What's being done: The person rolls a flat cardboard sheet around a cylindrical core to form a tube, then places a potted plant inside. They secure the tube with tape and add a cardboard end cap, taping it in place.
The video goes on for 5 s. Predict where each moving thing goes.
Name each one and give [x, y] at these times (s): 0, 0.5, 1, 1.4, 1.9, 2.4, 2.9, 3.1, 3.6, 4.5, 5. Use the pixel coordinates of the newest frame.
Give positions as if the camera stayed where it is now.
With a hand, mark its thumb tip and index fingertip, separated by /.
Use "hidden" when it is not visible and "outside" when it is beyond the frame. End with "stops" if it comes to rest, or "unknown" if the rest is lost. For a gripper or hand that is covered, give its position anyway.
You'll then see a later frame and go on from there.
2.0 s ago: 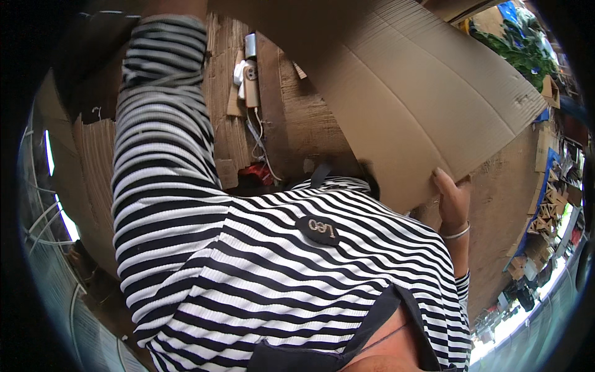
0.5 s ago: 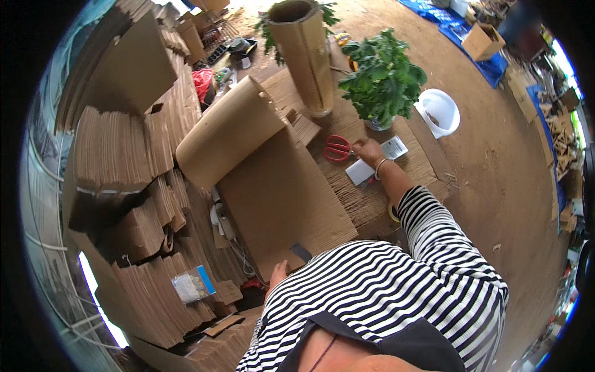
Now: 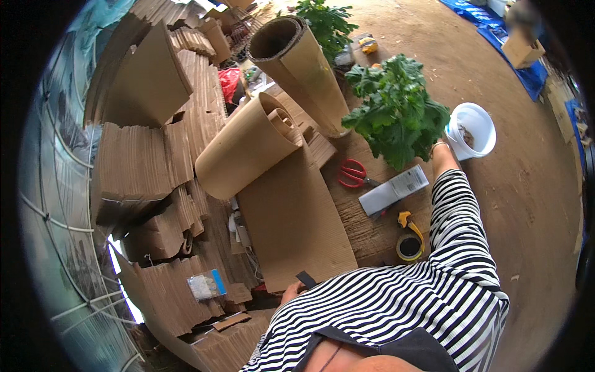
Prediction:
rolled corrugated cardboard sheet: [274, 181] [275, 185] [287, 199] [289, 208] [291, 216] [293, 232] [311, 184] [312, 191] [286, 187] [320, 200] [301, 191]
leafy plant with plastic-wrapped pot: [395, 112] [392, 133] [423, 126] [406, 127] [362, 159] [322, 168] [307, 246] [318, 250] [316, 242] [315, 248] [322, 238]
left hand: [310, 291]/[304, 280] [317, 291]/[316, 282] [326, 290]/[322, 285] [329, 289]/[327, 279] [331, 288]/[329, 276] [330, 277]/[330, 277] [333, 265]/[337, 262] [342, 260]/[346, 255] [345, 257]/[350, 255] [342, 260]/[342, 256] [347, 253]/[348, 247]
right hand: [430, 139]/[436, 139] [432, 137]/[437, 134] [441, 140]/[442, 135] [423, 142]/[422, 135] [397, 149]/[393, 140] [367, 168]/[371, 158] [343, 230]/[355, 214] [350, 232]/[365, 207] [351, 232]/[366, 213] [345, 234]/[357, 212] [356, 220]/[361, 207]

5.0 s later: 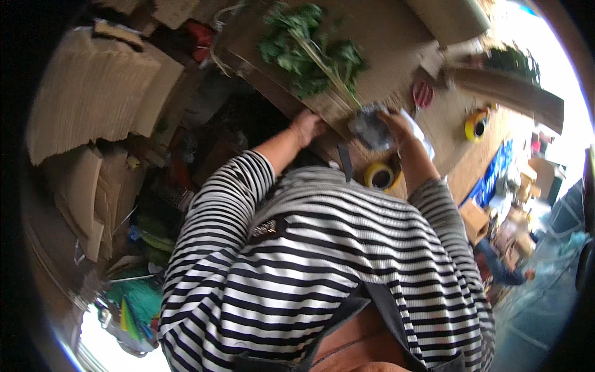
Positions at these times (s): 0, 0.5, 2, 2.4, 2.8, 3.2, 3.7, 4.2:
rolled corrugated cardboard sheet: [386, 42] [376, 19] [368, 31] [368, 25] [368, 31] [370, 37] [367, 62] [359, 54]
leafy plant with plastic-wrapped pot: [327, 74] [333, 75] [318, 81] [311, 86] stops
left hand: [321, 111]/[323, 108] [337, 121]/[339, 121] [327, 122]/[333, 122] [324, 126]/[329, 126] [322, 126]/[327, 125] [326, 129]/[330, 128] stops
right hand: [373, 110]/[377, 108] [380, 116]/[385, 114] [366, 118]/[379, 111] [362, 119]/[375, 118] [362, 117]/[377, 118] [362, 122]/[375, 120] [364, 116]/[376, 117] [352, 151]/[375, 125]

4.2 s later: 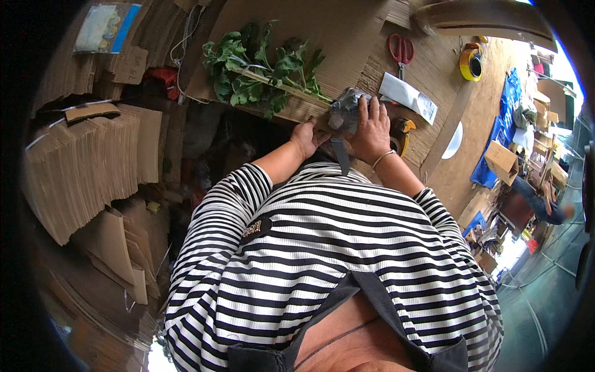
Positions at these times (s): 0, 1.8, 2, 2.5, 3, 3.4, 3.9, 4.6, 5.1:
rolled corrugated cardboard sheet: [321, 33] [309, 16] [317, 14] [309, 15] [306, 0] outside outside outside [297, 24]
leafy plant with plastic-wrapped pot: [281, 82] [290, 80] [302, 71] [284, 34] [285, 16] [330, 30] [379, 54] [374, 66] [359, 93]
left hand: [313, 117]/[322, 117] [316, 64]/[299, 64] [318, 42]/[307, 42] [340, 84]/[356, 64] [345, 61]/[349, 47] [315, 16]/[299, 16] [350, 65]/[368, 30] [345, 73]/[360, 42] [325, 118]/[343, 78]
right hand: [347, 133]/[361, 99] [354, 125]/[356, 84] [357, 115]/[354, 74] [358, 89]/[350, 56] [362, 90]/[367, 54] [363, 81]/[368, 42] [370, 56]/[389, 39] [376, 63]/[369, 62] [333, 119]/[351, 92]

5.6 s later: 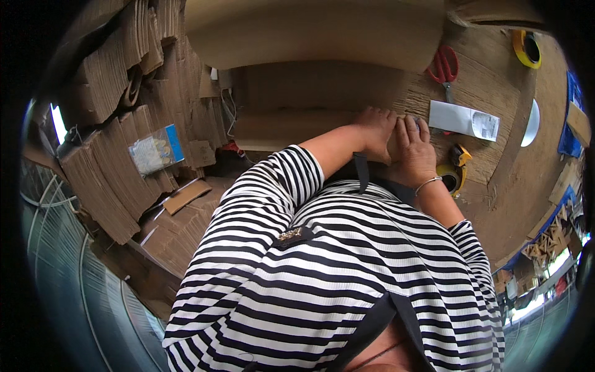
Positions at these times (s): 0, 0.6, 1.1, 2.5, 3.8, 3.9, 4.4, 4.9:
rolled corrugated cardboard sheet: [311, 74] [320, 75] [323, 71] [327, 36] [332, 54] [331, 50] [336, 48] [324, 47]
leafy plant with plastic-wrapped pot: [411, 129] [414, 126] hidden [411, 98] hidden hidden [426, 136] [411, 133]
left hand: [388, 160]/[394, 118] [346, 135]/[339, 105] [383, 156]/[389, 112] [383, 111]/[397, 69] [389, 137]/[405, 94] [385, 142]/[402, 94] [373, 145]/[394, 100] [357, 137]/[367, 91]
right hand: [394, 164]/[399, 119] [396, 163]/[399, 121] [396, 150]/[399, 111] [402, 123]/[418, 76] [406, 148]/[411, 102] [407, 148]/[412, 102] [413, 141]/[415, 93] [396, 130]/[405, 99]

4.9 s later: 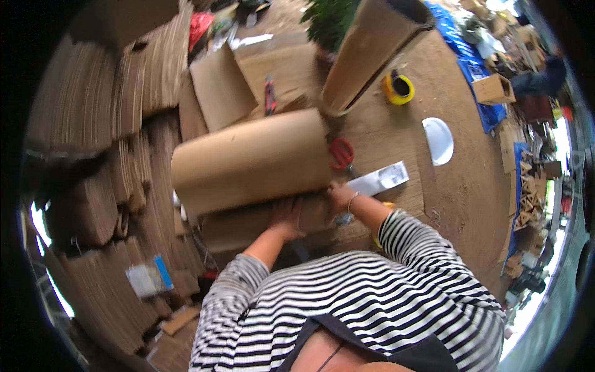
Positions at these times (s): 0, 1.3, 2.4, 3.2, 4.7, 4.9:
rolled corrugated cardboard sheet: [258, 177] [260, 172] [267, 157] [260, 177] [258, 176] [264, 176]
leafy plant with plastic-wrapped pot: [342, 216] [340, 197] [340, 187] [344, 199] [347, 196] [350, 201]
taped cardboard tube: [374, 51] [457, 175] [290, 255] [272, 249] [318, 240] [317, 242]
left hand: [304, 237]/[299, 199] [302, 224]/[300, 181] [297, 217]/[300, 174] [313, 222]/[313, 181] [310, 225]/[315, 186] [306, 225]/[307, 182]
right hand: [330, 219]/[329, 193] [522, 226]/[527, 210] [226, 318]/[228, 314] [355, 242]/[359, 238] [248, 301]/[244, 294] [231, 307]/[228, 300]

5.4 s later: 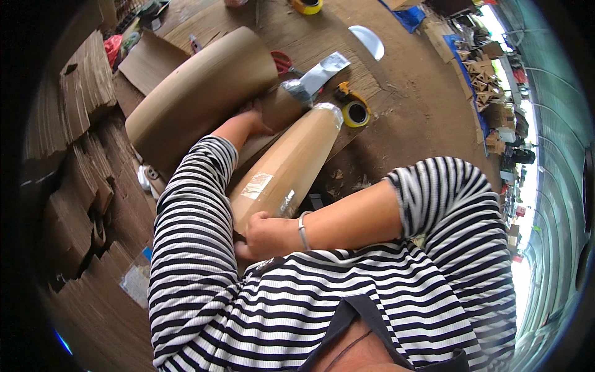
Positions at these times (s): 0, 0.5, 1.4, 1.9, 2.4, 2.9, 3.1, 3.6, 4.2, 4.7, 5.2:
rolled corrugated cardboard sheet: [209, 98] [203, 105] [204, 115] [202, 116] [203, 122] [216, 129] [211, 135] [219, 124] [201, 101] [207, 97] [219, 116]
leafy plant with plastic-wrapped pot: [297, 92] [294, 98] [289, 117] [293, 121] [297, 117] [310, 112] [308, 103] stops
taped cardboard tube: [286, 169] [369, 56] outside stops
red utility knife: [195, 44] [195, 44] [195, 44] [195, 44] [195, 44] [199, 61] [198, 57] [202, 43] [191, 169] [202, 162] [276, 99]
left hand: [269, 135]/[254, 98] [270, 141]/[252, 103] [270, 158]/[248, 126] [272, 163]/[252, 131] [277, 162]/[257, 132] [287, 153]/[274, 133] [288, 142]/[281, 125] [286, 132]/[279, 116] [285, 126]/[280, 112] [281, 128]/[276, 112] [280, 145]/[272, 122]
right hand: [259, 254]/[248, 242] [420, 29]/[417, 19] outside [277, 76]/[273, 61] [259, 43]/[260, 39] [208, 60]/[205, 60] [195, 63]/[197, 60] [211, 46]/[201, 55] [205, 154]/[192, 167] [212, 149]/[200, 162] [285, 92]/[269, 108]

